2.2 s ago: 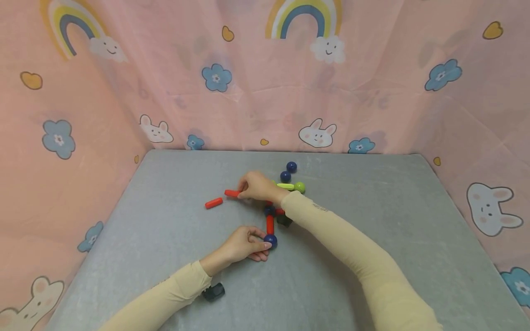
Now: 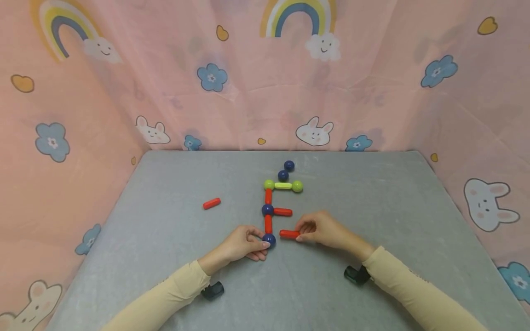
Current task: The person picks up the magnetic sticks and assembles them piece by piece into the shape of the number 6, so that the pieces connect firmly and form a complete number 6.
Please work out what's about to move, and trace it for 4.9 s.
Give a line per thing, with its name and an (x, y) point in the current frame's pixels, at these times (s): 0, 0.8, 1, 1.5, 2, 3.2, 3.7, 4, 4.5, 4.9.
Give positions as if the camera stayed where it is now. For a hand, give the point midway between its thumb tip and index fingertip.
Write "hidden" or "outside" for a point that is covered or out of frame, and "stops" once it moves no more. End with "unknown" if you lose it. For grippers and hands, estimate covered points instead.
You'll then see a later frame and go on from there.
left hand: (275, 241) (275, 241) (275, 241) (276, 241) (276, 242) (276, 243) (279, 213) (285, 208) stops
right hand: (303, 235) (301, 238) (300, 239) (299, 240) (299, 241) (306, 228) (310, 175) (305, 162) (295, 162) (294, 162)

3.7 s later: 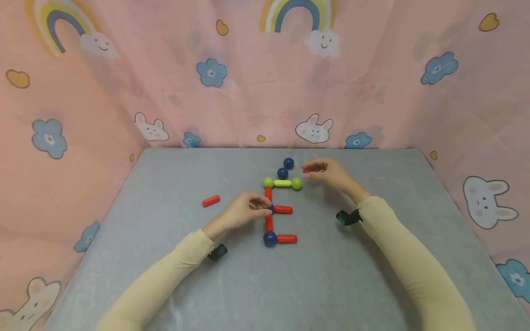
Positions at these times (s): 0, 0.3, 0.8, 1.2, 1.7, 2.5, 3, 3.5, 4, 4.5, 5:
dark blue magnetic ball: (289, 163) (289, 163) (288, 162) (288, 162) (290, 161) (305, 189) (300, 208) stops
right hand: (310, 172) (304, 160) (294, 160) (293, 160) (296, 158) (311, 187) (306, 204) stops

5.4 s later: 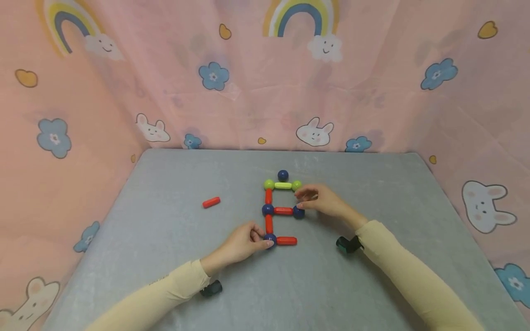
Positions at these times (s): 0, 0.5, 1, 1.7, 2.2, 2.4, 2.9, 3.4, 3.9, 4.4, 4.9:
red magnetic stick: (211, 202) (211, 202) (211, 202) (212, 201) (216, 198) (221, 194) (262, 191) (316, 201) (319, 217) (316, 216) (312, 224)
left hand: (275, 239) (278, 241) (277, 241) (276, 241) (277, 240) (277, 241) (277, 241) (278, 215) (304, 210) stops
right hand: (301, 200) (258, 186) (231, 194) (225, 200) (230, 196) (236, 193) (276, 193) (328, 204) (332, 219) (323, 215) (316, 221)

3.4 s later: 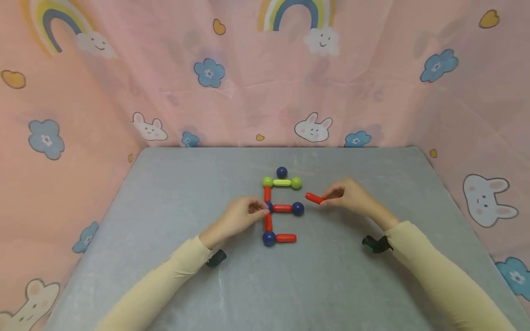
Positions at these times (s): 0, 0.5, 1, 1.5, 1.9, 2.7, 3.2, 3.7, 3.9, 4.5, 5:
red magnetic stick: (315, 199) (318, 215) (315, 213) (311, 221) (303, 225) stops
left hand: (277, 213) (303, 207) (305, 206) (305, 206) (305, 206) (305, 207) (304, 207) (304, 207) (303, 204) (294, 239) (291, 238)
right hand: (327, 201) (332, 216) (322, 212) (316, 219) (310, 223) (310, 221) (309, 222) (309, 222) (312, 220) (300, 170) (287, 169)

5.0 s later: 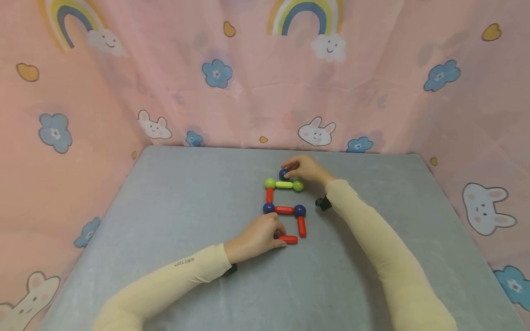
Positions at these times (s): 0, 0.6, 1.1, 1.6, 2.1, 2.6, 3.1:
dark blue magnetic ball: (284, 174) (288, 169) (312, 212) (309, 242) (305, 243) (304, 244) hidden
right hand: (290, 171) (296, 169) (318, 210) (316, 239) (312, 240) (312, 240) unknown

